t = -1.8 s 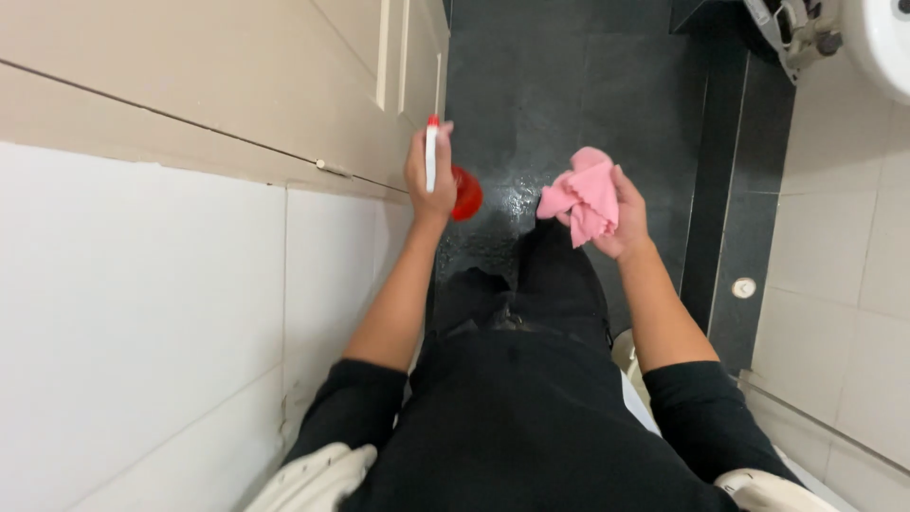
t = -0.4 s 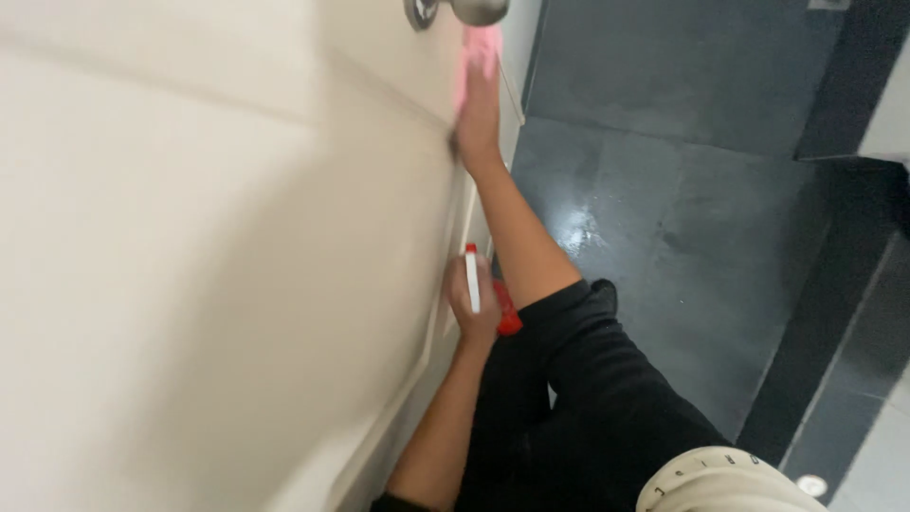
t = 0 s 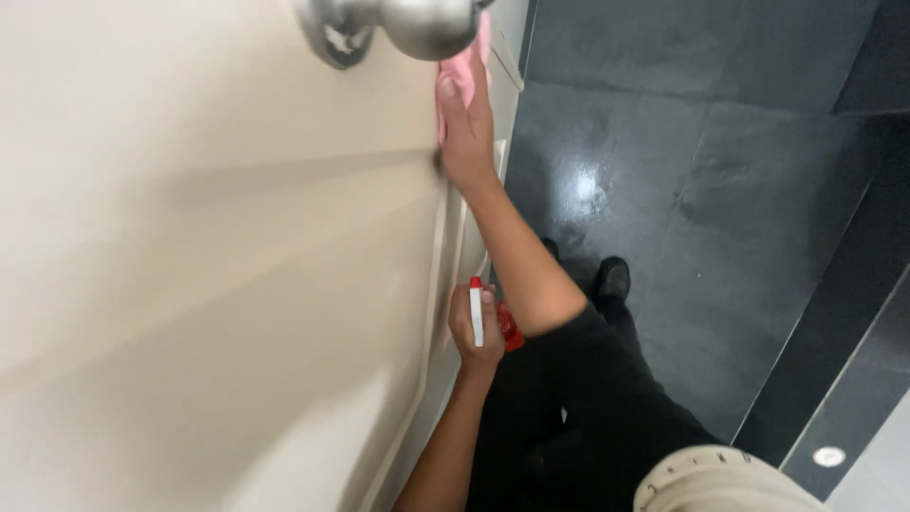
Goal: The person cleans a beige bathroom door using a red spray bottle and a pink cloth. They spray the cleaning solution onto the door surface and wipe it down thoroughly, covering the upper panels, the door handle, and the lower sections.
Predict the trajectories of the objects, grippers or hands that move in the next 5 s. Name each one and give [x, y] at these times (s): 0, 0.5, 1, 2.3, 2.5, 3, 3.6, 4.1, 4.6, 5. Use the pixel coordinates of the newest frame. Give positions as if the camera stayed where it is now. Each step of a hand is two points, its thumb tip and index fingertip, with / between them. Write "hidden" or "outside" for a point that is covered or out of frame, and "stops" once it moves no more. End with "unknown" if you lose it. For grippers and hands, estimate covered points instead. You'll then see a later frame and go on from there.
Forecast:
red spray bottle: [495, 319] [485, 313] [461, 389] [494, 296] [495, 270] [475, 278] [463, 247] [496, 229] [513, 252] [509, 213]
pink cloth: [461, 74] [458, 138] [419, 293] [590, 327] [586, 306] [442, 39] [475, 104] [523, 176] [496, 124] [501, 128]
left hand: [484, 291]/[486, 292] [469, 299]/[471, 295] [440, 365]/[443, 358] [487, 243]/[484, 256] [484, 216]/[482, 233] [459, 249]/[459, 253] [453, 231]/[457, 232] [486, 211]/[481, 208] [510, 235]/[507, 235] [499, 196]/[497, 192]
right hand: [463, 76]/[480, 28] [443, 168]/[463, 155] [414, 276]/[410, 270] [600, 314]/[583, 314] [596, 290]/[582, 283] [437, 70]/[442, 52] [478, 96]/[461, 109] [543, 168]/[511, 165] [486, 149]/[488, 126] [526, 122]/[509, 115]

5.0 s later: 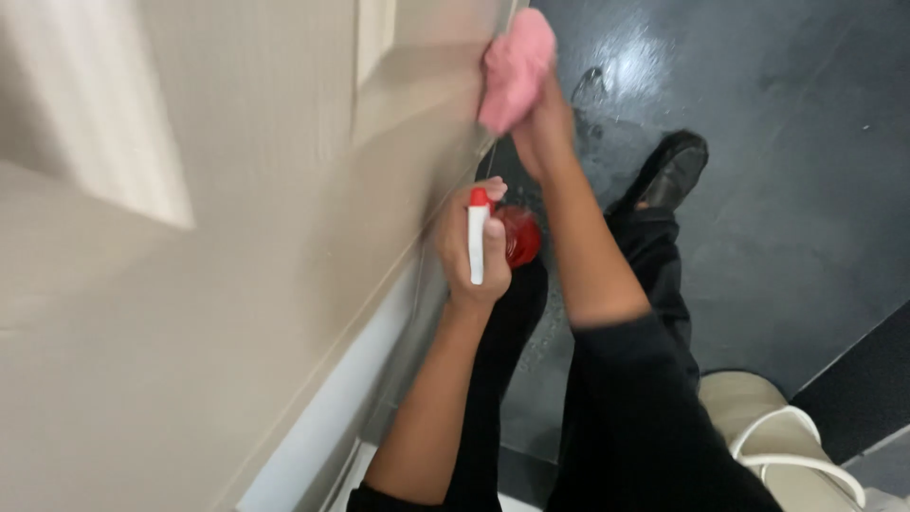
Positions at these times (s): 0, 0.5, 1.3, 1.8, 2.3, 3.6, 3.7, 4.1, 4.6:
red spray bottle: [500, 236] [506, 249] [527, 263] [482, 258] [505, 259] outside outside outside outside
pink cloth: [516, 71] [546, 5] outside [338, 21] outside outside outside outside outside
left hand: [487, 216]/[488, 195] [520, 229]/[514, 212] [526, 254]/[523, 223] [495, 199]/[494, 181] [493, 259]/[498, 228] outside outside outside outside
right hand: [551, 67]/[530, 51] [502, 71]/[523, 13] outside [449, 68]/outside outside outside/[382, 507] outside/[395, 502] outside outside

